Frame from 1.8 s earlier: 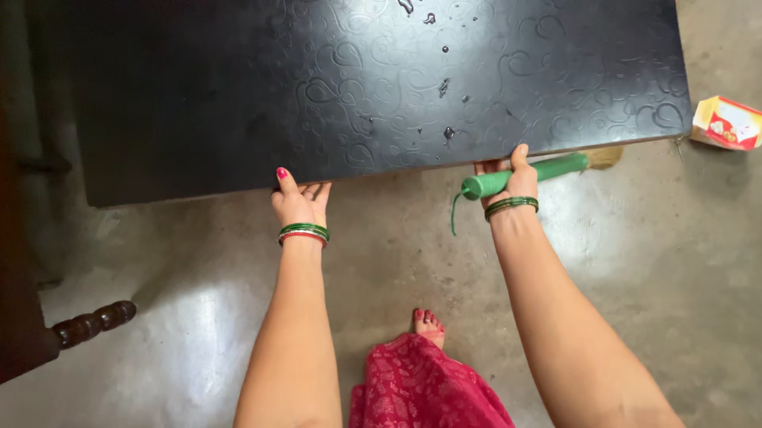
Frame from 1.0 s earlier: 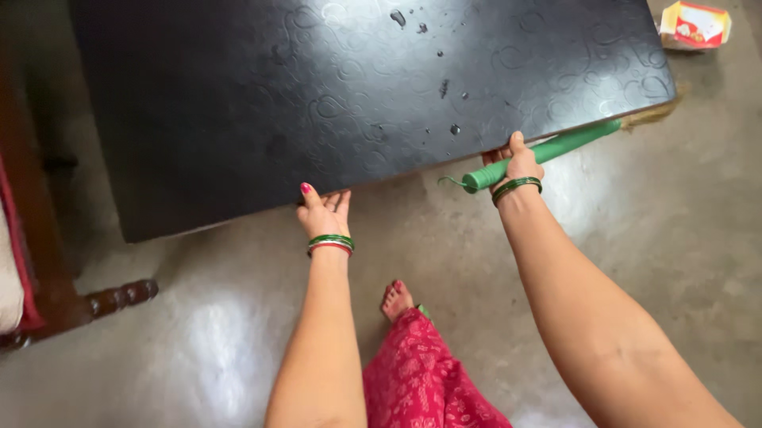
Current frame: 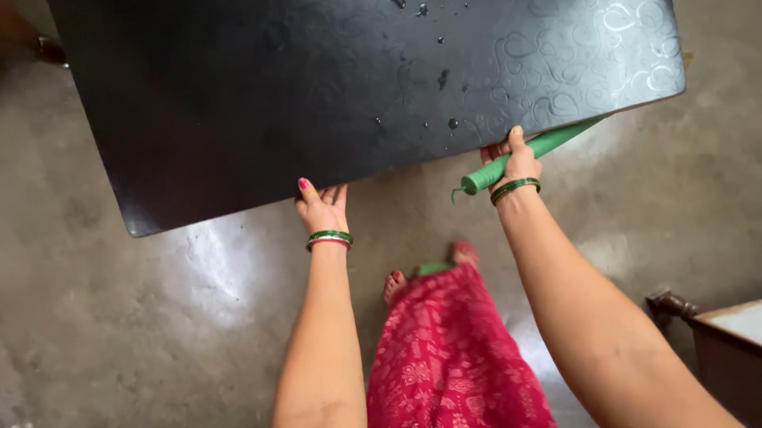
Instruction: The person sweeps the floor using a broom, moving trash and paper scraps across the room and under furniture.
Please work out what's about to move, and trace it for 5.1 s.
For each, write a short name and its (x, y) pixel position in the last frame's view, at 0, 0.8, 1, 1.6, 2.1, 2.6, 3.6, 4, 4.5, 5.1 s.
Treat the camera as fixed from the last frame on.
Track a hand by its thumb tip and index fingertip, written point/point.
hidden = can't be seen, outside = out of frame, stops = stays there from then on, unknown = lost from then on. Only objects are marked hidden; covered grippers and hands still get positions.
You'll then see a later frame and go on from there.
grass broom with green handle: (592, 121) (590, 208) (580, 271) (665, 129) (627, 117) (639, 141) (698, 95) outside (741, 120) outside
black-topped wooden table: (369, 65) (342, 100) stops
left hand: (299, 182)/(303, 180) (439, 269)/(459, 263) (549, 267)/(550, 264) (669, 206)/(626, 182) (678, 128)/(624, 122) (674, 99)/(622, 98) (702, 78)/(649, 84) (702, 63)/(652, 63) (673, 49)/(627, 46) unknown
right hand: (516, 129)/(508, 137) (589, 318)/(592, 329) (632, 368)/(637, 360) (686, 239)/(697, 230) (692, 194)/(694, 177) (742, 183)/(729, 166) outside outside (687, 176)/(686, 188) outside/(723, 11)

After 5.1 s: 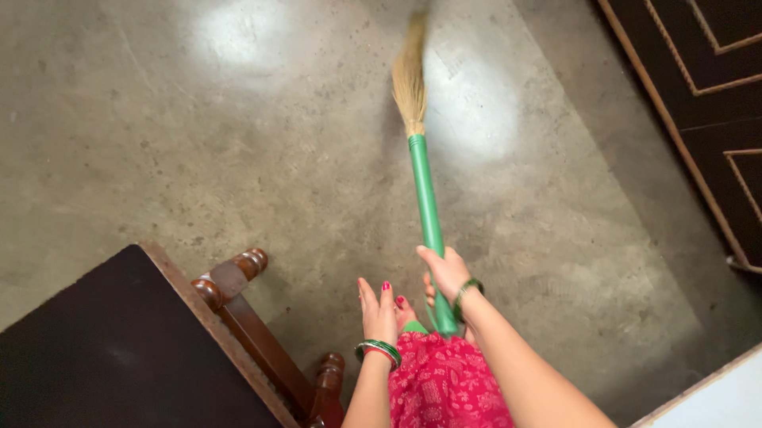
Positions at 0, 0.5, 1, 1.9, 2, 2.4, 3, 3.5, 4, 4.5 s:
grass broom with green handle: (417, 138) (401, 238) (375, 115) (367, 115) (350, 155) (330, 193) (305, 217) (300, 105) (230, 202) (242, 40)
right hand: (420, 257)/(430, 266) (398, 338)/(398, 346) (409, 236)/(409, 256) (462, 205)/(484, 198) (465, 218)/(484, 205) (427, 223)/(448, 210) (408, 243)/(425, 227) (394, 189)/(413, 184) (325, 202)/(343, 185) (337, 100)/(365, 99)

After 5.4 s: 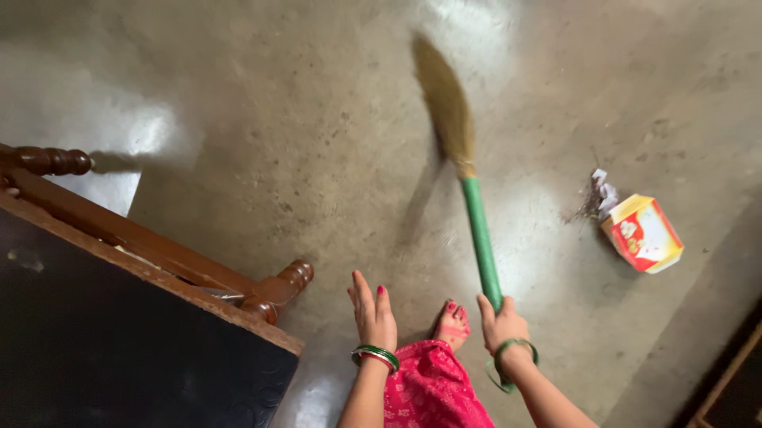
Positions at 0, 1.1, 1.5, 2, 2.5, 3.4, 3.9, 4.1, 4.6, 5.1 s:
grass broom with green handle: (469, 180) (363, 130) (270, 227) (235, 135) (232, 138) (261, 50) (132, 91) (171, 63) (44, 100) (156, 16)
left hand: (382, 288)/(354, 271) (324, 209)/(300, 200) (294, 198)/(269, 193) (247, 174)/(229, 176) (234, 164)/(224, 174) (209, 137)/(200, 156) (164, 142)/(159, 163) (130, 138)/(130, 162) (90, 138)/(94, 161) (80, 127)/(87, 148)
right hand: (477, 298)/(495, 309) (386, 247)/(407, 250) (357, 279)/(375, 264) (305, 205)/(329, 199) (309, 214)/(333, 208) (312, 164)/(337, 151) (207, 132)/(242, 139) (225, 134)/(256, 145) (117, 125)/(159, 130) (183, 108)/(216, 125)

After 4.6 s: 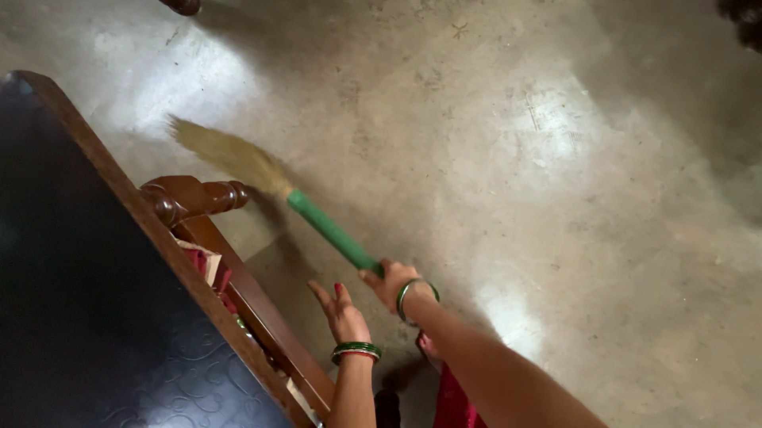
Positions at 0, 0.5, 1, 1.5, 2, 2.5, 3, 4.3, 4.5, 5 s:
grass broom with green handle: (293, 197) (436, 168) (289, 199) (395, 126) (290, 105) (388, 93) (283, 4) outside outside outside
left hand: (337, 284)/(310, 281) (334, 269)/(309, 265) (335, 247)/(311, 242) (324, 210)/(302, 207) (326, 165)/(292, 162) (322, 120)/(280, 119) (293, 108)/(260, 117) (256, 57)/(226, 69) (257, 58)/(227, 69) (262, 68)/(232, 76)
right hand: (361, 275)/(381, 276) (426, 286)/(433, 298) (356, 278)/(380, 276) (396, 247)/(406, 261) (347, 201)/(367, 216) (376, 225)/(383, 244) (320, 114)/(333, 146) (327, 123)/(348, 146) (284, 79)/(306, 109) (353, 42)/(355, 80)

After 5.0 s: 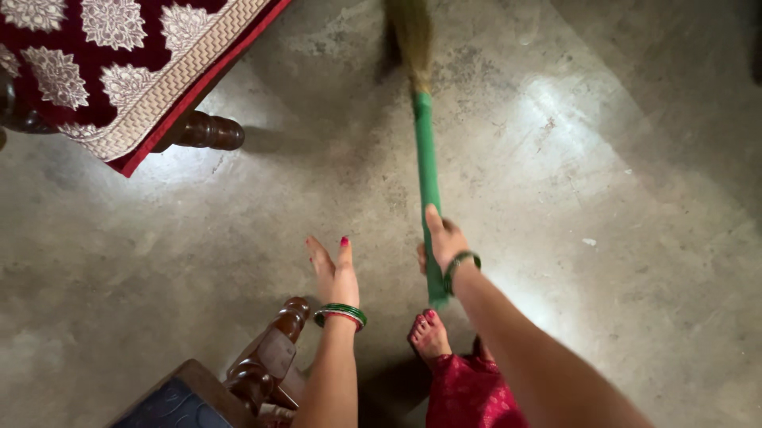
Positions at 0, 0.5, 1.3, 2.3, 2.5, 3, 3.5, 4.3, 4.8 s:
grass broom with green handle: (421, 97) (352, 189) (549, 195) (581, 279) (629, 320) (523, 371) (632, 351) (595, 390) outside
left hand: (344, 240)/(308, 237) (367, 248)/(328, 239) (443, 260)/(398, 238) (515, 351)/(470, 314) (534, 360)/(487, 319) (568, 395)/(518, 348) (575, 404)/(530, 357) (649, 333)/(593, 318) (699, 354)/(653, 338)
right hand: (429, 205)/(425, 224) (401, 316)/(413, 318) (513, 297)/(494, 311) (564, 394)/(543, 407) outside outside outside outside outside

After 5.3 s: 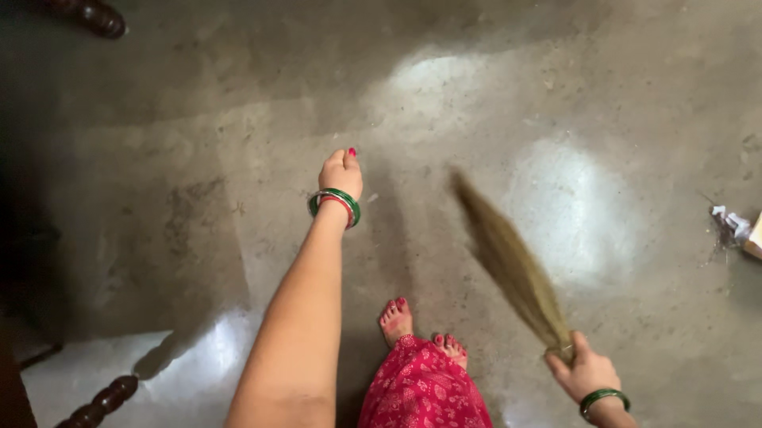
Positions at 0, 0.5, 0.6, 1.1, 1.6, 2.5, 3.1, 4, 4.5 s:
grass broom with green handle: (569, 359) (568, 338) (565, 335) (476, 340) (451, 297) (339, 259) (225, 355) (215, 282) (91, 296)
left hand: (352, 153)/(355, 165) (380, 176)/(384, 146) (380, 174)/(384, 141) (363, 234)/(313, 194) (338, 351)/(292, 344) (268, 353)/(234, 344) (230, 348)/(201, 346) (161, 311)/(139, 318) (129, 316)/(115, 330)
right hand: (546, 354)/(568, 336) (546, 324)/(567, 320) (544, 323)/(560, 320) (481, 358)/(475, 320) (496, 362)/(520, 363) (372, 326)/(391, 323) (279, 379)/(296, 356) (297, 303)/(308, 286) (178, 293)/(189, 276)

